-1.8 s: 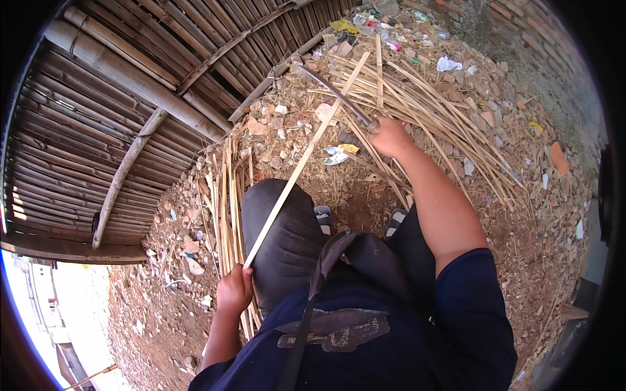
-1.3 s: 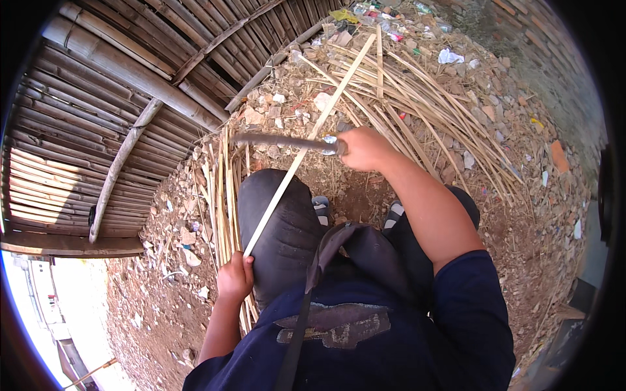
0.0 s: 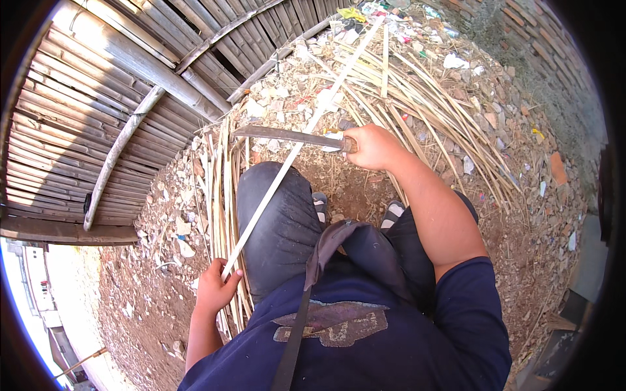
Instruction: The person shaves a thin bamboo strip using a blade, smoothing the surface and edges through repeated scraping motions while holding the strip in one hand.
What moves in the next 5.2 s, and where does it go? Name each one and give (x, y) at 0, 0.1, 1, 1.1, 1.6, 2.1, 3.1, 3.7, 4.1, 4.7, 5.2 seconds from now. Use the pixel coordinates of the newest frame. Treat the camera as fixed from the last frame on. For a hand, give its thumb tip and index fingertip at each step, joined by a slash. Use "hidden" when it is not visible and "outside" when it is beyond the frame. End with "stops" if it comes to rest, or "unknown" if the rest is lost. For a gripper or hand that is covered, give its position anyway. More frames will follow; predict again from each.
thin bamboo strip: (300, 145) (300, 146) (312, 157) (317, 142) (321, 139) (322, 135) (329, 135) (323, 132) (322, 130) (325, 132) (328, 143)
long machete knife: (301, 137) (302, 134) (290, 167) (301, 137) (295, 160) (290, 168) (307, 134) (293, 158) (310, 121) (300, 155) (312, 137)
left hand: (239, 269)/(229, 268) (235, 276)/(223, 278) (254, 254)/(247, 265) (254, 253)/(247, 264) (257, 252)/(249, 259) stops
right hand: (349, 157)/(345, 141) (350, 155)/(346, 140) (341, 173)/(339, 159) (344, 165)/(342, 150) (346, 176)/(341, 162) (348, 173)/(342, 160) (356, 154)/(350, 139) (352, 168)/(346, 157) (359, 154)/(359, 141) (361, 164)/(349, 149) (362, 158)/(354, 142)

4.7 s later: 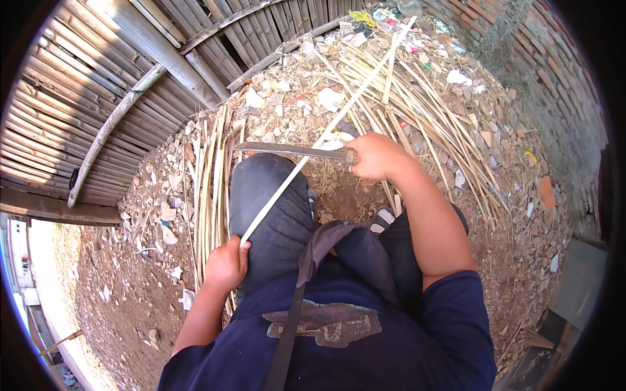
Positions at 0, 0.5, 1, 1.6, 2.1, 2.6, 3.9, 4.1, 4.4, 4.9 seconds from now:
long machete knife: (300, 151) (313, 135) (312, 127) (305, 129) (294, 142) (296, 140) (336, 87) (298, 159) (311, 135) (291, 147)
left hand: (247, 244)/(237, 249) (248, 242)/(237, 247) (247, 243)/(237, 249) (247, 242)/(237, 249) (248, 242)/(237, 249) (247, 242)/(237, 249) (237, 249)/(229, 256) (233, 259)/(224, 265) (229, 258)/(220, 263) (227, 256)/(218, 261)
right hand: (360, 167)/(350, 151) (361, 161)/(354, 144) (364, 161)/(355, 147) (356, 160)/(353, 143) (354, 164)/(348, 150) (354, 160)/(349, 145) (371, 142)/(372, 125) (359, 167)/(351, 151) (361, 162)/(358, 144) (352, 162)/(348, 144)

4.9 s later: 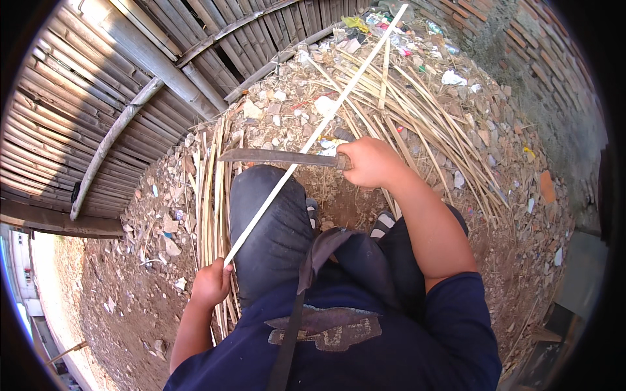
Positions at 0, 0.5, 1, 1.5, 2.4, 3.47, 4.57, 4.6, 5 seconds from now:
thin bamboo strip: (316, 135) (319, 141) (322, 138) (318, 135) (320, 140) (328, 145) (330, 145) (328, 143) (316, 145)
long machete knife: (290, 157) (295, 155) (294, 159) (304, 139) (341, 107) (393, 66) (325, 101) (317, 113) (306, 143)
left hand: (230, 266)/(222, 271) (227, 263)/(219, 268) (226, 264)/(218, 268) (224, 264)/(215, 269) (216, 258)/(207, 265) (217, 266)/(211, 272) (234, 264)/(232, 268) (235, 264)/(232, 268) (237, 260)/(234, 264)
right hand: (350, 170)/(346, 152) (356, 167)/(350, 152) (351, 168)/(349, 155) (357, 154)/(357, 139) (378, 143)/(380, 127) (381, 116)/(381, 114) (362, 143)/(367, 129) (359, 150)/(363, 136) (351, 168)/(352, 153)

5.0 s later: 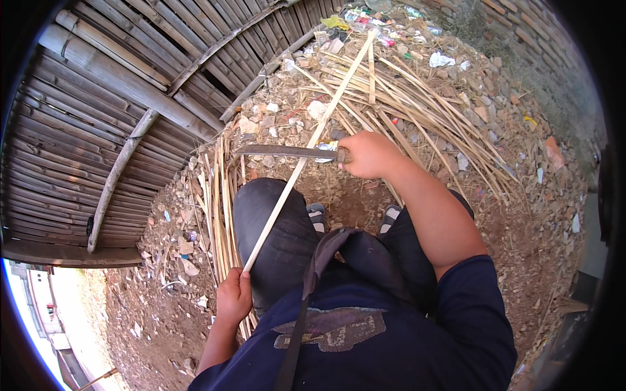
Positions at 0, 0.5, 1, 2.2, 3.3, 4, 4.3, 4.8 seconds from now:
thin bamboo strip: (307, 152) (312, 151) (314, 149) (304, 153) (300, 163) (300, 169) (294, 196) (309, 169)
long machete knife: (295, 152) (294, 150) (294, 150) (291, 154) (302, 132) (315, 114) (307, 146) (316, 123)
left hand: (247, 272)/(246, 276) (251, 273)/(245, 277) (250, 271)/(245, 275) (254, 263)/(244, 271) (251, 263)/(244, 271) stops
right hand: (343, 168)/(342, 153) (347, 164)/(346, 150) (348, 164)/(342, 152) (346, 165)/(341, 153) (344, 162)/(342, 146) (355, 144)/(357, 128) (351, 164)/(349, 152) (351, 155)/(352, 141)

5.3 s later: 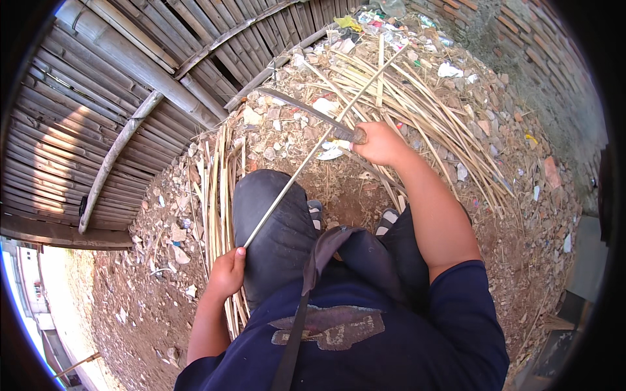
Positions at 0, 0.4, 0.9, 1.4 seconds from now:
thin bamboo strip: (318, 146) (308, 149) (316, 139) (238, 165)
long machete knife: (316, 112) (336, 107) (315, 120) (350, 78)
left hand: (242, 248)/(240, 263) (240, 247)/(241, 263) (240, 249)/(241, 265) (204, 274)/(209, 283)
right hand: (353, 148)/(356, 131) (359, 143)/(367, 127) (355, 150)/(357, 134) (366, 129)/(375, 117)

